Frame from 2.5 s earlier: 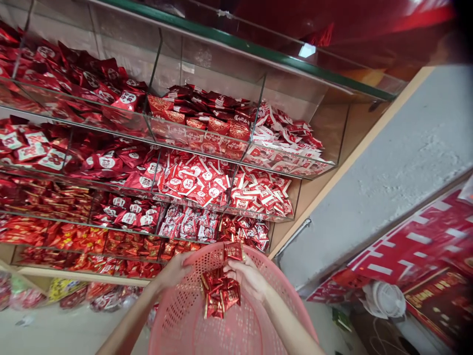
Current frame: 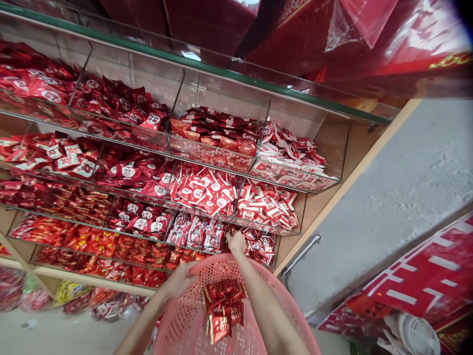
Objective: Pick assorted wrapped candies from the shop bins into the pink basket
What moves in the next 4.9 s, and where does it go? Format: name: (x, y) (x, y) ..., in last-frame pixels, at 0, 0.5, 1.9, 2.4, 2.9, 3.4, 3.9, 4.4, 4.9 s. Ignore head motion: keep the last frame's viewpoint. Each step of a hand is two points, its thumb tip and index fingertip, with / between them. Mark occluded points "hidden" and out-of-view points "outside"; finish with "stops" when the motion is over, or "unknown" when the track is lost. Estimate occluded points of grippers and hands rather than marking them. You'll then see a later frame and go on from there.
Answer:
pink plastic basket: (234, 318) (232, 320) (235, 329) (236, 330) (235, 327) (231, 322) (230, 318) (231, 324) (234, 324)
red and gold wrapped candy: hidden (243, 239) (223, 307) (233, 304) hidden hidden hidden hidden hidden
red and gold wrapped candy: hidden hidden hidden hidden hidden hidden (228, 241) (237, 240) (219, 283)
right hand: (228, 233)/(228, 238) (239, 236)/(236, 241) (232, 315)/(228, 315) (245, 307)/(243, 305) (215, 302)/(216, 300) (238, 249)/(231, 240) (231, 250)/(225, 236) (237, 247)/(239, 237) (219, 269)/(224, 279)

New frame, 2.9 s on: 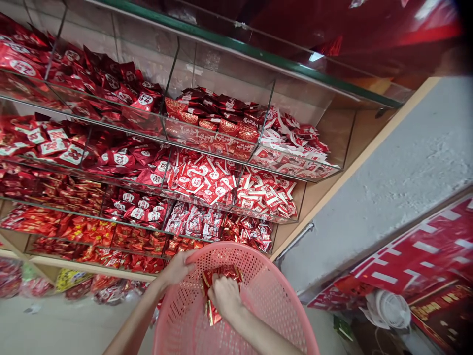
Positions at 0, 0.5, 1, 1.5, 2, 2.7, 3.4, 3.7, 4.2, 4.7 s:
pink plastic basket: (234, 309) (230, 304) (229, 301) (230, 306) (233, 306) (232, 305) stops
red and gold wrapped candy: hidden hidden (227, 230) (236, 229) (218, 269) (215, 271) (215, 271) hidden hidden hidden
right hand: (214, 287)/(215, 284) (236, 237)/(229, 229) (230, 238)/(224, 225) (236, 235)/(238, 226) (218, 256)/(223, 265) (246, 238)/(246, 238) (252, 229)/(258, 223) (255, 220)/(260, 218) (256, 217)/(258, 215) (257, 241)/(257, 241)

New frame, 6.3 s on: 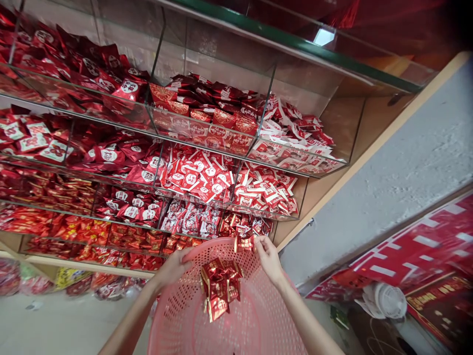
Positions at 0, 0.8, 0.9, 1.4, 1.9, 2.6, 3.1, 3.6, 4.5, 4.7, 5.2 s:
pink plastic basket: (230, 307) (231, 307) (230, 307) (229, 305) (229, 306) (229, 304) (229, 305) (230, 305) (229, 297) (228, 299) (232, 307)
red and gold wrapped candy: (245, 244) (232, 275) (228, 281) (234, 287) (234, 287) hidden hidden hidden hidden hidden hidden
right hand: (258, 240)/(256, 244) (234, 283)/(232, 280) (227, 285)/(226, 283) (252, 236)/(253, 242) (253, 238)/(256, 248) (239, 232)/(246, 239) (234, 232)/(242, 234) unknown

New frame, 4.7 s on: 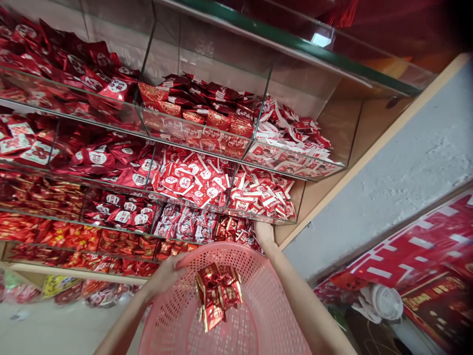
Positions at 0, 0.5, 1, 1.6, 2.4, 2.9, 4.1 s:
pink plastic basket: (224, 310) (227, 318) (227, 322) (227, 323) (227, 327) stops
red and gold wrapped candy: hidden hidden hidden hidden hidden (230, 234) (218, 270)
left hand: (192, 270)/(201, 256) (193, 272)/(202, 257) (194, 274)/(203, 260) (192, 278)/(200, 264) stops
right hand: (258, 222)/(255, 218) (264, 250)/(260, 249) (262, 252)/(257, 252) (259, 256)/(257, 255) (226, 238)/(230, 234) (227, 239)/(230, 236) (230, 274)/(222, 270)

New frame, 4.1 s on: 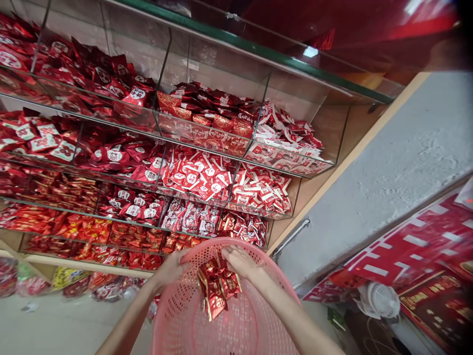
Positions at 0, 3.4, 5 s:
pink plastic basket: (230, 306) (218, 309) (222, 293)
left hand: (196, 265)/(204, 254) (207, 244)/(193, 247) (206, 240)/(194, 244)
right hand: (231, 264)/(224, 260) (234, 223)/(240, 222) unknown

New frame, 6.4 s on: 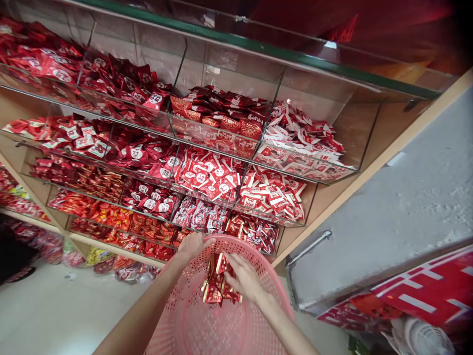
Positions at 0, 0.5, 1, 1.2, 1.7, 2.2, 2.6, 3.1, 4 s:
pink plastic basket: (221, 304) (222, 303) (224, 297) (223, 292) (223, 292) (225, 297) stops
red and gold wrapped candy: (222, 264) (229, 277) hidden hidden hidden hidden hidden hidden hidden
red and gold wrapped candy: hidden hidden hidden hidden (234, 226) (241, 246) (245, 251) (242, 256) (229, 271)
right hand: (227, 272)/(222, 251) (232, 287)/(226, 267) (239, 235)/(234, 231) (234, 231)/(230, 221) (234, 229)/(233, 221) (247, 253)/(246, 239) (242, 254)/(248, 242) (240, 261)/(239, 249) (228, 281)/(223, 268)

